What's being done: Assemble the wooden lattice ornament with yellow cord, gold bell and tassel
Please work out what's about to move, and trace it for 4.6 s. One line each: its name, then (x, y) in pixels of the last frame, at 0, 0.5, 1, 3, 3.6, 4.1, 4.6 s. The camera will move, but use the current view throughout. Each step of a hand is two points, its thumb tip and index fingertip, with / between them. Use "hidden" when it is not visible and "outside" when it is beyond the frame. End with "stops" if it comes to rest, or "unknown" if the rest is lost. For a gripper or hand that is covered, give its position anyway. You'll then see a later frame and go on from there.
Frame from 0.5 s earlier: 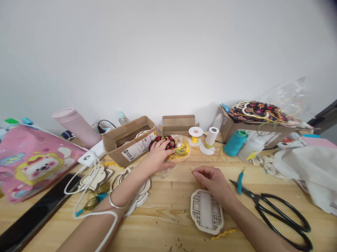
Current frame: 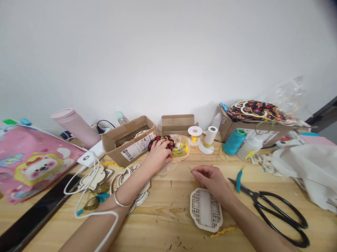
glue bottle with yellow label: (250, 148) (250, 148) (250, 148) (250, 148) (266, 146) (227, 156) (233, 145)
left hand: (172, 159)/(171, 158) (170, 152)/(172, 156) (191, 162)/(194, 159) (198, 167)/(197, 166) stops
right hand: (192, 172)/(191, 174) (194, 170)/(193, 173) (201, 165)/(198, 168) (256, 155)/(251, 150) (256, 146)/(260, 139) (229, 162)/(228, 147) (242, 129)/(232, 134)

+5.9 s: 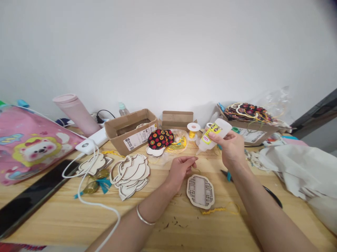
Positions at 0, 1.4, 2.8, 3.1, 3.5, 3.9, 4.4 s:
glue bottle with yellow label: (214, 134) (210, 137) (210, 134) (212, 135) (219, 141) stops
wooden lattice ornament: (201, 192) (201, 192) (195, 188) stops
right hand: (208, 134)/(211, 129) (209, 134)/(205, 130) (206, 134)/(207, 129) (209, 136)/(210, 132) (217, 140)/(218, 138) stops

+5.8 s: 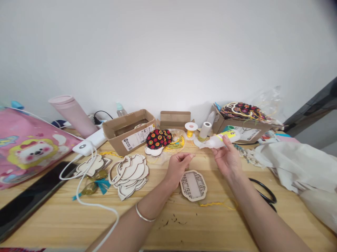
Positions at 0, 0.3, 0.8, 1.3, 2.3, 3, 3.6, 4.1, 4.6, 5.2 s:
glue bottle with yellow label: (222, 139) (221, 140) (219, 140) (220, 140) (225, 138) (237, 135) (251, 130) outside outside (246, 130)
left hand: (194, 154)/(196, 158) (192, 154)/(197, 154) (187, 151)/(185, 157) (189, 150)/(186, 156) (199, 158)/(200, 154) (210, 159)/(209, 156) (223, 156)/(222, 158) (255, 150)/(257, 149) unknown
right hand: (223, 135)/(222, 134) (222, 135)/(220, 135) (220, 136)/(218, 135) (220, 136)/(218, 135) (229, 133)/(227, 132) (241, 129)/(238, 131) (257, 129)/(252, 125) outside outside (246, 127)/(242, 128)

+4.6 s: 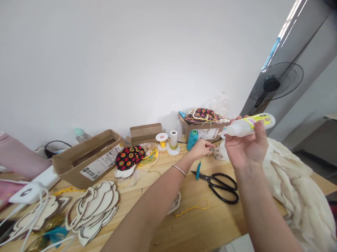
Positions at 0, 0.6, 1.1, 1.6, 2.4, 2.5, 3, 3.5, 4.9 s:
glue bottle with yellow label: (249, 125) (193, 137) (183, 150) (184, 151) (180, 155) (177, 160) (167, 178) (185, 149) (187, 150)
wooden lattice ornament: (175, 202) (175, 202) (175, 202) (168, 199) (168, 191) (168, 190) (162, 191) stops
right hand: (260, 121)/(249, 117) (190, 136)/(192, 135) (179, 150)/(182, 146) (180, 150)/(183, 147) (179, 153)/(177, 151) (177, 157)/(172, 157) (168, 178)/(160, 174) (180, 152)/(182, 141) (178, 155)/(186, 143)

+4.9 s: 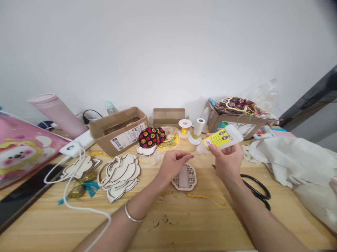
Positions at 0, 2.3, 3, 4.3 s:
glue bottle with yellow label: (220, 139) (263, 128) hidden (241, 145)
left hand: (193, 155)/(194, 155) (190, 154)/(192, 153) (189, 153)/(190, 151) (187, 151)/(190, 156)
right hand: (209, 144)/(218, 132) (255, 134)/(253, 126) (238, 146)/(233, 146) (188, 156)/(184, 156)

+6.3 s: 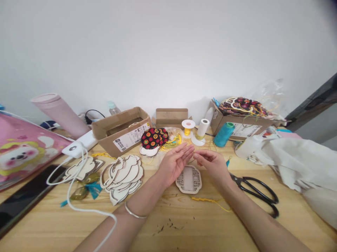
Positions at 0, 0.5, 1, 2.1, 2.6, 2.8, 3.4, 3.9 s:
left hand: (186, 151)/(188, 143) (174, 141)/(187, 141) (176, 141)/(190, 139) (181, 144)/(177, 157) (193, 156)/(189, 145) (191, 154)/(188, 145) (190, 152)/(185, 138) (190, 150)/(179, 136)
right hand: (193, 155)/(192, 153) (191, 160)/(189, 159) (191, 160)/(187, 160) (191, 155)/(191, 156) (192, 154)/(191, 154) (192, 155)/(190, 154) stops

